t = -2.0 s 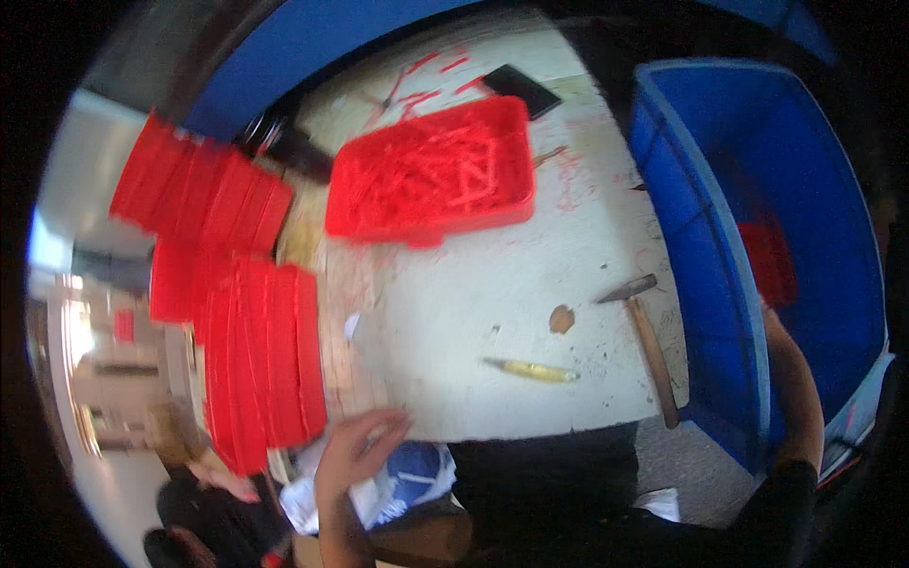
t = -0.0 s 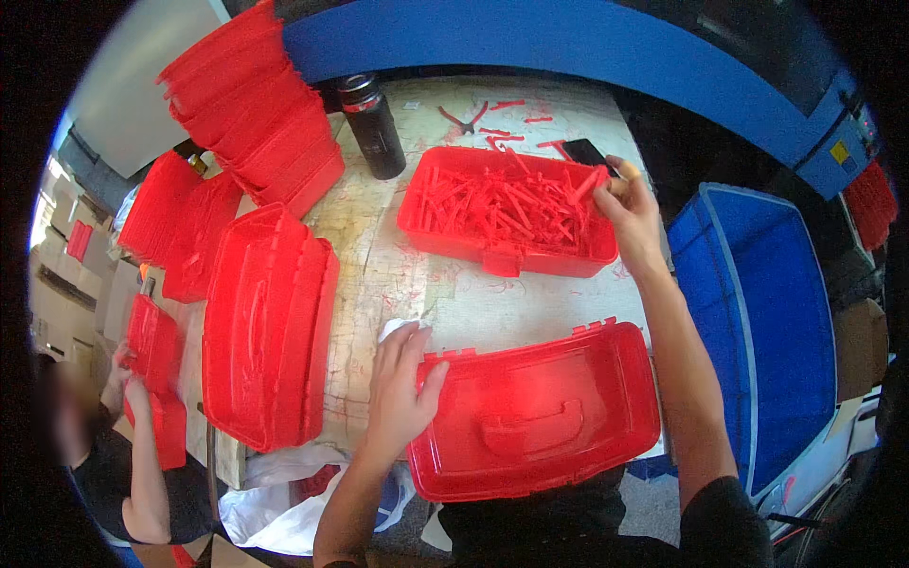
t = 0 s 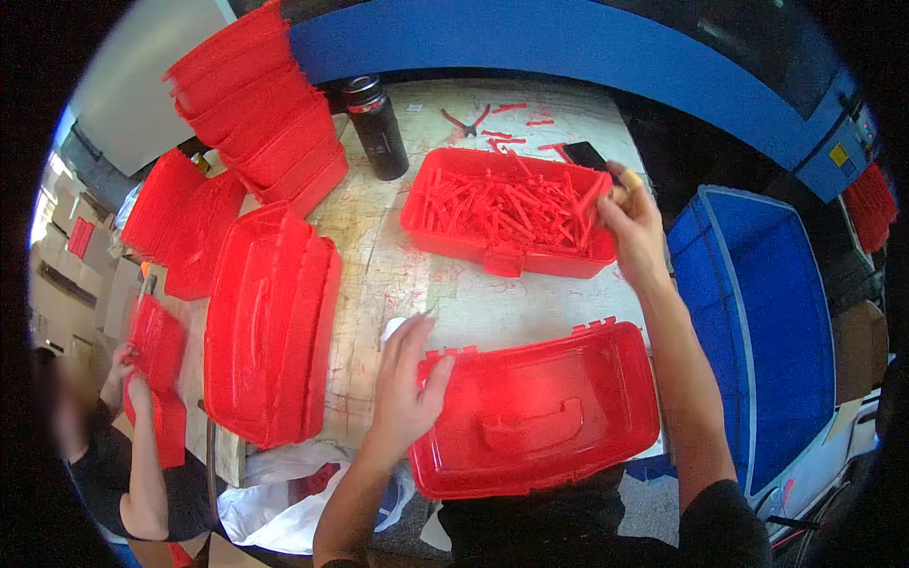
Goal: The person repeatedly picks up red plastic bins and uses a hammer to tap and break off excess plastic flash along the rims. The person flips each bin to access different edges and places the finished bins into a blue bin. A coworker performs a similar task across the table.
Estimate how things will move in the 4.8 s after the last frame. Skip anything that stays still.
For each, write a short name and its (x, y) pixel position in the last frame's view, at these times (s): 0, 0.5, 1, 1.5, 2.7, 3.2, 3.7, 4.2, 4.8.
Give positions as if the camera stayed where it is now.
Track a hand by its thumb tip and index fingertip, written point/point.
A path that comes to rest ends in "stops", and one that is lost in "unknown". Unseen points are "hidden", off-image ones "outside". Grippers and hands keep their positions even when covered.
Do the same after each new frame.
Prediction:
red plastic toolbox lid: (534, 410) (526, 416) (532, 417) (504, 455) stops
small red plastic pin: (591, 195) (644, 304) (678, 410) (545, 364) hidden hidden hidden hidden hidden
left hand: (448, 362)/(431, 321) (542, 468)/(548, 450) (640, 377)/(663, 359) (508, 349)/(494, 339) (524, 359)/(508, 343) (517, 356)/(507, 345) (522, 354)/(515, 342) (522, 363)/(512, 351) (520, 360)/(510, 354)
right hand: (591, 207)/(595, 178) (576, 467)/(572, 438) (673, 427)/(666, 420) (557, 370)/(572, 366) (542, 354)/(561, 345) (552, 353)/(559, 346) (543, 354)/(565, 351) (551, 374)/(561, 371) (553, 368)/(556, 367)

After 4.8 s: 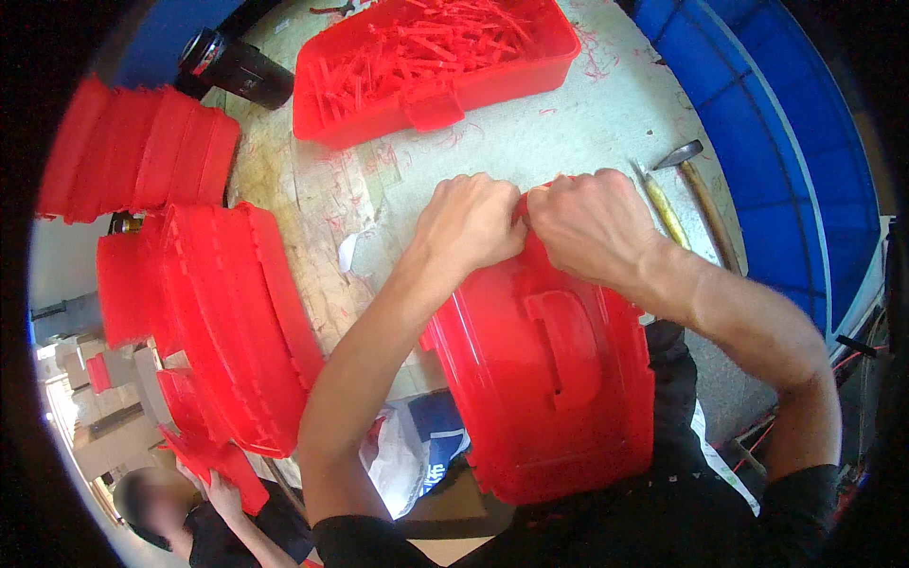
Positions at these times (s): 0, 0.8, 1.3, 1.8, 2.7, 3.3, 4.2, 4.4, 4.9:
red plastic toolbox lid: (543, 355) (549, 341) (548, 340) (545, 347) (538, 353) (533, 359) (466, 451) (488, 423) (657, 338)
small red plastic pin: hidden hidden hidden hidden hidden (521, 176) (591, 286) (603, 290) (606, 336)
left hand: (510, 220)/(496, 217) (500, 202)/(489, 198) (497, 198)/(491, 193) (493, 203)/(484, 194) (482, 227)/(474, 218) (435, 248)/(414, 207) unknown
right hand: (556, 216)/(559, 213) (549, 198)/(554, 196) (545, 193)/(549, 197) (526, 185)/(533, 186) (536, 210)/(543, 206) (537, 190)/(548, 178) (593, 308)/(599, 294) (601, 316)/(606, 306) (611, 339)/(607, 362)

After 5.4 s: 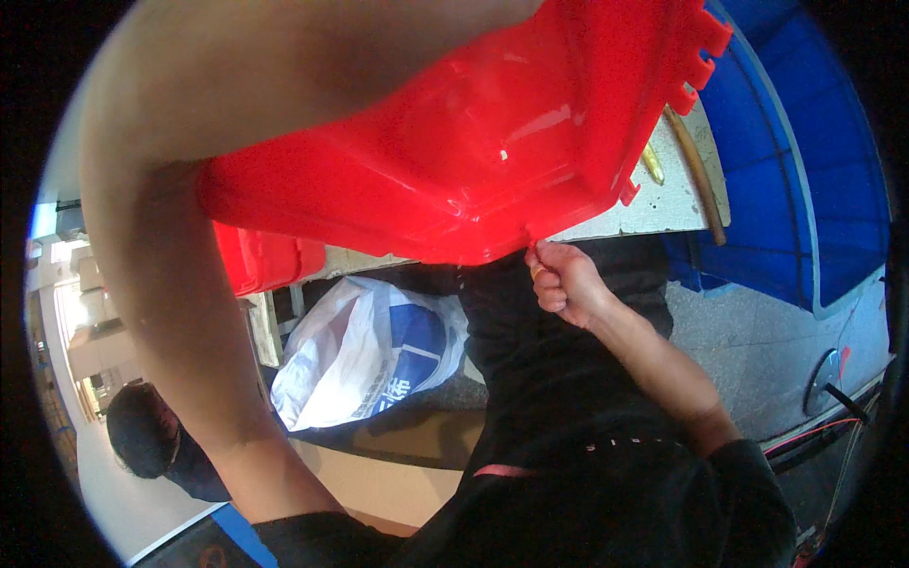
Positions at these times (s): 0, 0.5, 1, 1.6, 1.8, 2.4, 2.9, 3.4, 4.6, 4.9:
red plastic toolbox lid: (476, 128) (431, 121) (427, 113) (419, 147) (463, 142) (537, 136) (542, 140) (424, 150) (452, 177) (442, 175)
wooden-handled hammer: (693, 162) (693, 162) (693, 162) (684, 153) (659, 176) (565, 254) (588, 265) (687, 128) (678, 110) (676, 106)
left hand: (411, 118)/(417, 102) (361, 202)/(367, 190) (512, 237)/(542, 254) (503, 255)/(522, 263) (510, 255)/(516, 266) (531, 249)/(532, 252) (531, 250)/(534, 252) (502, 280)/(521, 275) (507, 148)/(516, 128) (446, 105)/(430, 98)
right hand: (539, 242)/(535, 263) (531, 247)/(525, 268) (526, 254)/(517, 277) (696, 183)/(714, 159) (704, 184)/(709, 167) (594, 298)/(594, 263) (618, 314)/(612, 282) (703, 169)/(713, 155) outside (669, 122)/(645, 116)

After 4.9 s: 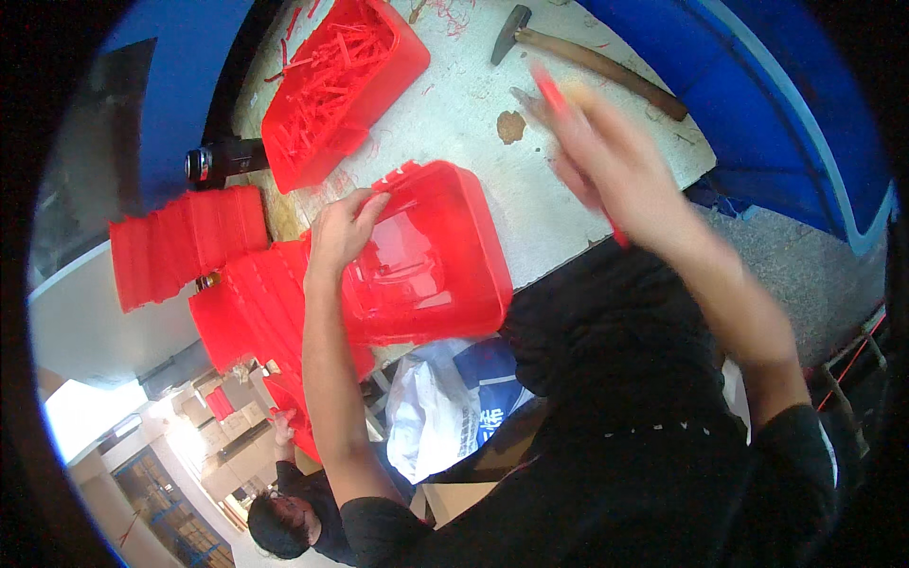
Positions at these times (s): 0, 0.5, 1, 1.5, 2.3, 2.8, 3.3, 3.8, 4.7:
red plastic toolbox lid: (419, 256) (450, 252) (485, 261) (466, 325) (500, 296) (496, 295) (493, 293) (511, 279) (518, 273)
small red plastic pin: (548, 88) (636, 348) (694, 252) hidden hidden hidden hidden hidden hidden
left hand: (382, 198)/(370, 194) (380, 261)/(377, 283) (544, 191)/(528, 165) (443, 205)/(413, 168) (440, 195)/(429, 182) (441, 196)/(426, 192) (432, 200)/(423, 197) (432, 194)/(425, 197) (433, 188)/(427, 187)
right hand: (544, 129)/(523, 131) (660, 356)/(652, 343) (694, 274)/(694, 278) (525, 210)/(533, 202) (468, 177)/(471, 174) (462, 186)/(477, 181) (437, 193)/(436, 218) (438, 185)/(437, 204) (441, 168)/(440, 189)

